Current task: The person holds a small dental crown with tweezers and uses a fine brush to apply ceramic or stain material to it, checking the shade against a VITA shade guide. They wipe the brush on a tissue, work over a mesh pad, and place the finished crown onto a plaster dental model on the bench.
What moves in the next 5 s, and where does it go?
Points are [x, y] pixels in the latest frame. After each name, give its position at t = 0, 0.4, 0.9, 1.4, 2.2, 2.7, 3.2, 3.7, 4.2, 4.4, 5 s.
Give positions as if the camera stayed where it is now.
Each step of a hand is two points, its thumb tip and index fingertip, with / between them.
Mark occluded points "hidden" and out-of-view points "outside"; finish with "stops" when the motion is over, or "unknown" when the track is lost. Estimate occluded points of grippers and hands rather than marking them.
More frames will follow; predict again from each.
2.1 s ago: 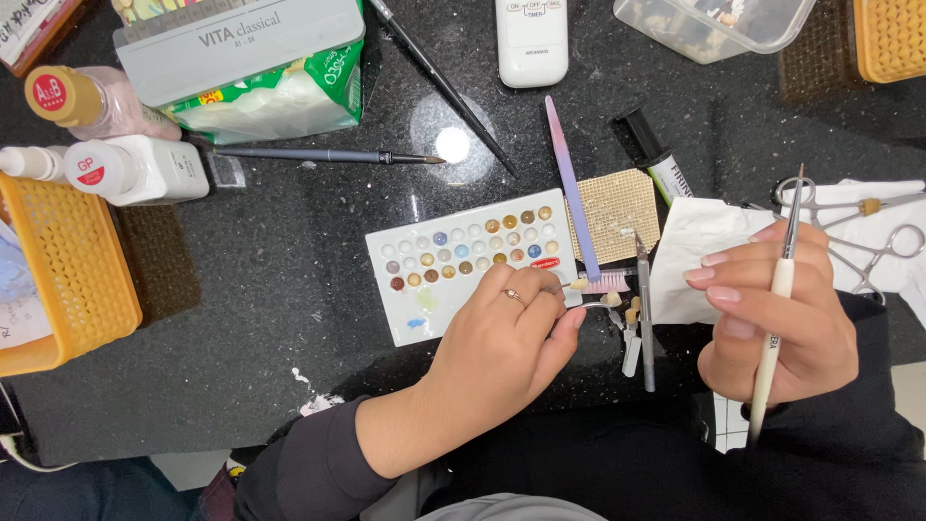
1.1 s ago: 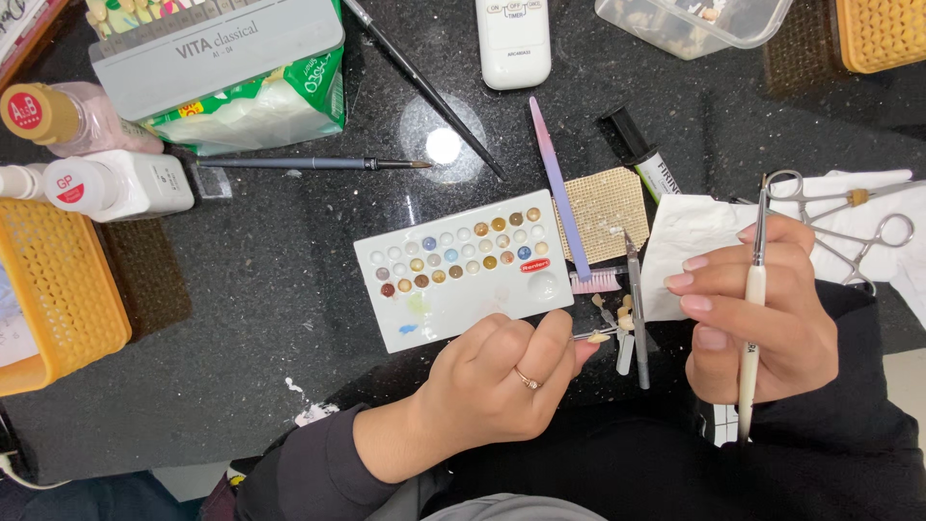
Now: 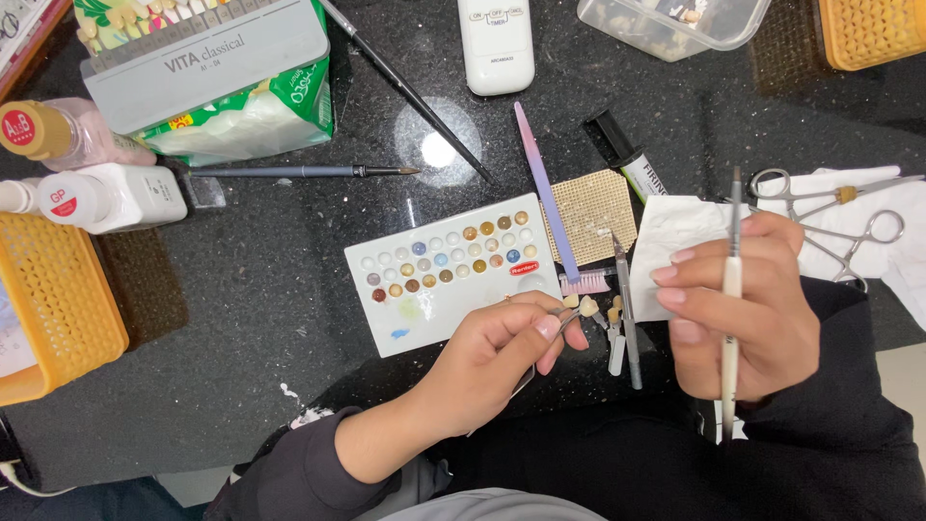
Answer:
white-handled fine brush: [731, 301] [650, 320] [668, 324] [677, 320] [677, 320] [687, 299] [718, 320] outside outside outside outside
curved metal tweezers: [532, 368] [538, 353] [539, 353] [536, 359] [539, 362] [528, 342] [487, 333] [490, 329] [482, 318] [480, 321] [487, 325]
small dental crown: [587, 307] [598, 315] [598, 316] [587, 310] [592, 320] [572, 300] [523, 265] [523, 266] [510, 259] [510, 259] [520, 267]
tooth shade tab with metal stem: [560, 305] [566, 317] [569, 319] [598, 314] [601, 318] [563, 311] hidden hidden hidden hidden hidden
left hand: [552, 323]/[575, 354] [558, 329]/[577, 352] [558, 333]/[575, 358] [550, 327]/[584, 346] [555, 332]/[584, 358] [535, 313]/[547, 346] [494, 281]/[505, 314] [497, 283]/[508, 313] [486, 279]/[495, 306] [483, 278]/[493, 305] [494, 285]/[498, 313]
right hand: [674, 309]/[675, 297] [582, 338]/[587, 290] [603, 325]/[598, 301] [614, 319]/[609, 298] [612, 325]/[612, 303] [627, 296]/[626, 260] [672, 279]/[666, 254] outside outside outside outside

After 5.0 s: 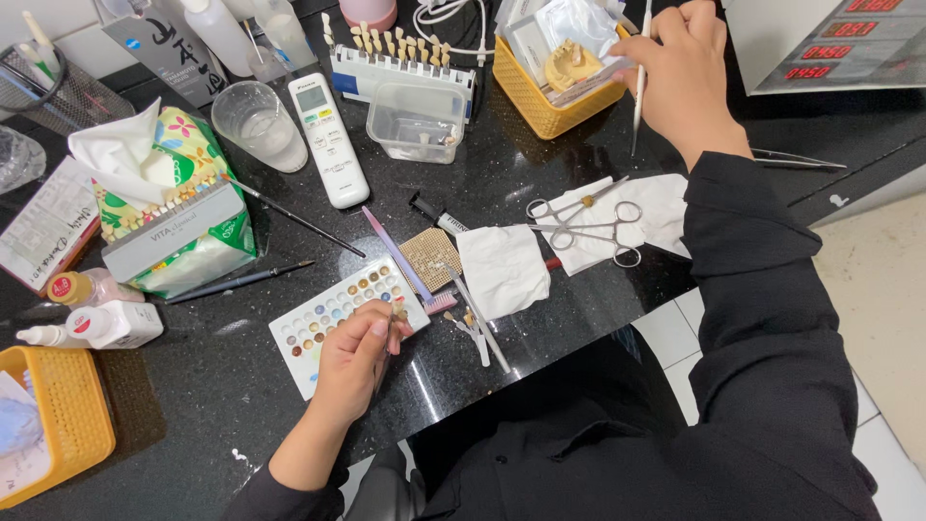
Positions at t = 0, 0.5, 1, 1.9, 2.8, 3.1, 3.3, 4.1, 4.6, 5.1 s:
white-handled fine brush: [641, 72] [607, 62] [585, 66] [507, 160] [659, 70] [677, 60] [692, 79] [696, 110] [679, 76] [619, 101]
curved metal tweezers: [385, 359] [386, 357] [389, 361] [392, 349] [386, 361] [381, 365] [379, 366] [376, 370] [378, 368] [391, 341]
small dental crown: [398, 308] [401, 314] [407, 317] [413, 321] [402, 324] [397, 325] [392, 329] [388, 330] [393, 330] [415, 311]
yellow plaster dental model: [570, 67] [572, 64] [565, 59] [491, 180] [480, 192] stops
handwritten paper slip: [593, 84] [593, 84] [593, 84] [593, 84] [605, 78] [597, 43] [614, 43] [604, 93] [606, 59] [587, 69]
left hand: [381, 325]/[393, 348] [384, 327]/[398, 348] [390, 331]/[404, 342] [396, 334]/[403, 355] [387, 336]/[397, 358] [380, 336]/[393, 360] [378, 340]/[390, 364] [373, 339]/[386, 366] [378, 342]/[392, 361] [396, 323]/[406, 348]
right hand: [618, 73]/[616, 55] [567, 85]/[588, 4] [559, 91]/outside [491, 213]/[481, 137] [653, 76]/[643, 62] [663, 36]/[657, 33] [687, 35]/[686, 33] [673, 80]/[682, 76] [664, 39]/[671, 36] [596, 77]/[591, 62]

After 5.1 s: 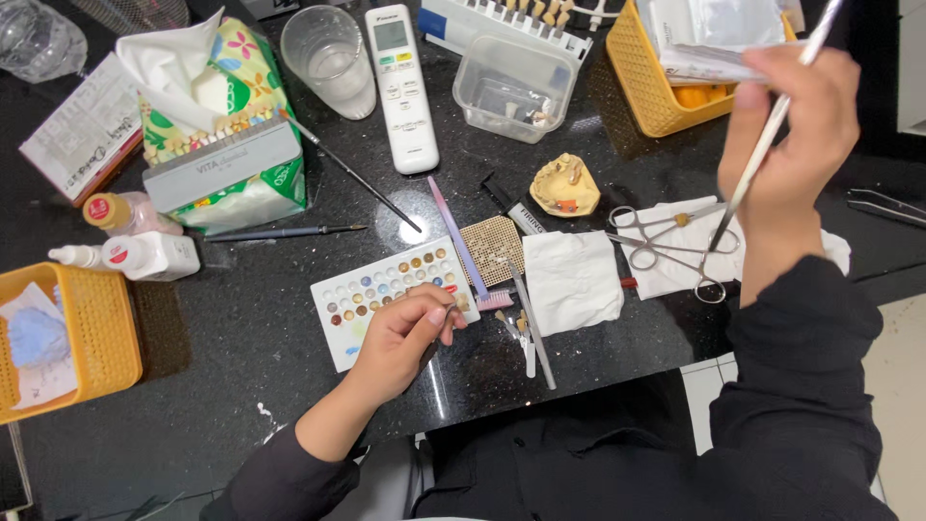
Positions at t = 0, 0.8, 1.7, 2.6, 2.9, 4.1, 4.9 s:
white-handled fine brush: [774, 123] [527, 324] [546, 310] [555, 317] [566, 309] [555, 349] [560, 366]
curved metal tweezers: [431, 330] [442, 332] [424, 360] [424, 363] [420, 353] [432, 367] [434, 371]
small dental crown: [462, 302] [472, 300] [452, 287] [449, 277] [436, 272] [456, 282] [450, 289]
tooth shade tab with metal stem: hidden [461, 311] [473, 314] [483, 328] [487, 319] [490, 343] [489, 358]
handwritten paper slip: [716, 61] [738, 57] stops
left hand: [439, 313]/[445, 339] [448, 313]/[462, 331] [431, 299]/[432, 345] [443, 294]/[430, 339] [423, 292]/[420, 336] [466, 330]/[444, 352] [469, 351]/[439, 360]
right hand: [753, 86]/[754, 66] [475, 330]/[472, 301] [498, 304]/[497, 290] [515, 330]/[509, 311] [523, 321]/[519, 306] [510, 350]/[518, 326] [525, 347]/[517, 335]

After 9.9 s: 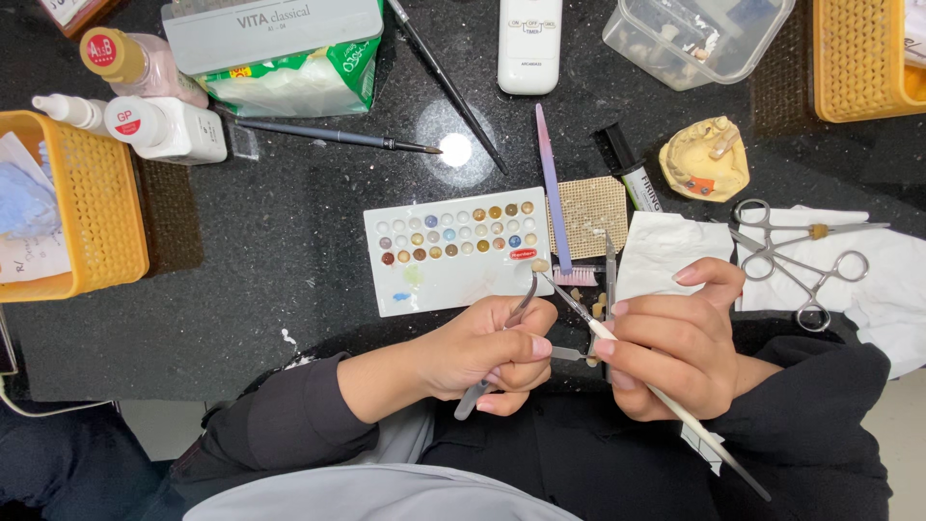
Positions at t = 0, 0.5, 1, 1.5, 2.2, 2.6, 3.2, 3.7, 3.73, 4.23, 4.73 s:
white-handled fine brush: [653, 388] [653, 387] [652, 388] [652, 388] [650, 392] [770, 340] [721, 388] [720, 389] stops
small dental crown: hidden [540, 266] [540, 266] [540, 266] [541, 267] [535, 264] [523, 254] stops
tooth shade tab with metal stem: hidden [566, 353] [565, 354] [566, 354] [566, 353] [562, 351] [556, 337] stops
right hand: [615, 350]/[606, 341] [616, 349]/[607, 341] [614, 350]/[604, 341] [613, 349]/[602, 342] [612, 351]/[600, 344] [721, 320]/[722, 307] [667, 387]/[659, 364] [663, 384]/[659, 362] [662, 384]/[659, 363] [662, 386]/[663, 365] [663, 384]/[672, 364]

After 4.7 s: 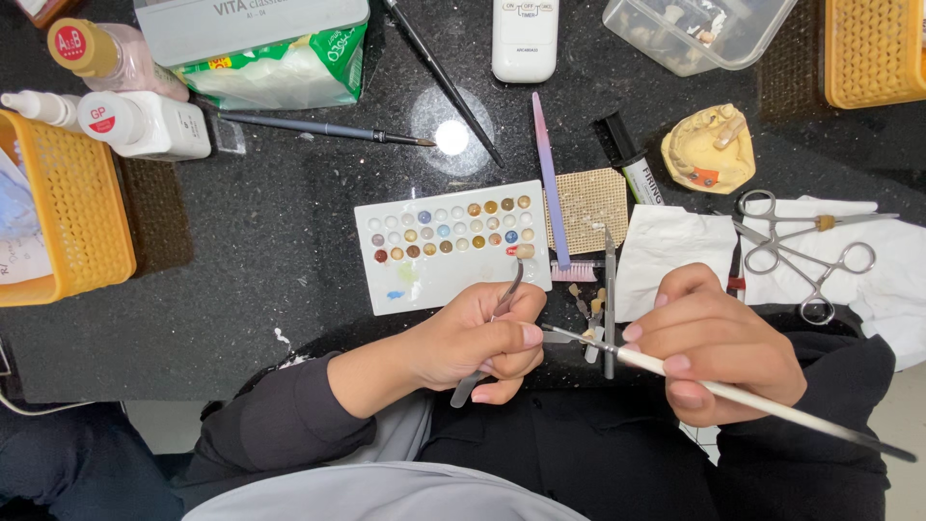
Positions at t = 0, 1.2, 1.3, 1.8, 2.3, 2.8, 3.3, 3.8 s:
white-handled fine brush: [721, 389] [664, 362] [663, 363] [665, 361] [666, 363] [667, 360] [704, 358] [627, 335]
right hand: [666, 381]/[676, 360] [617, 334]/[632, 324] [615, 333]/[631, 325] [616, 334]/[628, 326] [616, 334]/[628, 326] [617, 333]/[632, 326] [639, 339]/[656, 326] [562, 339]/[579, 325]

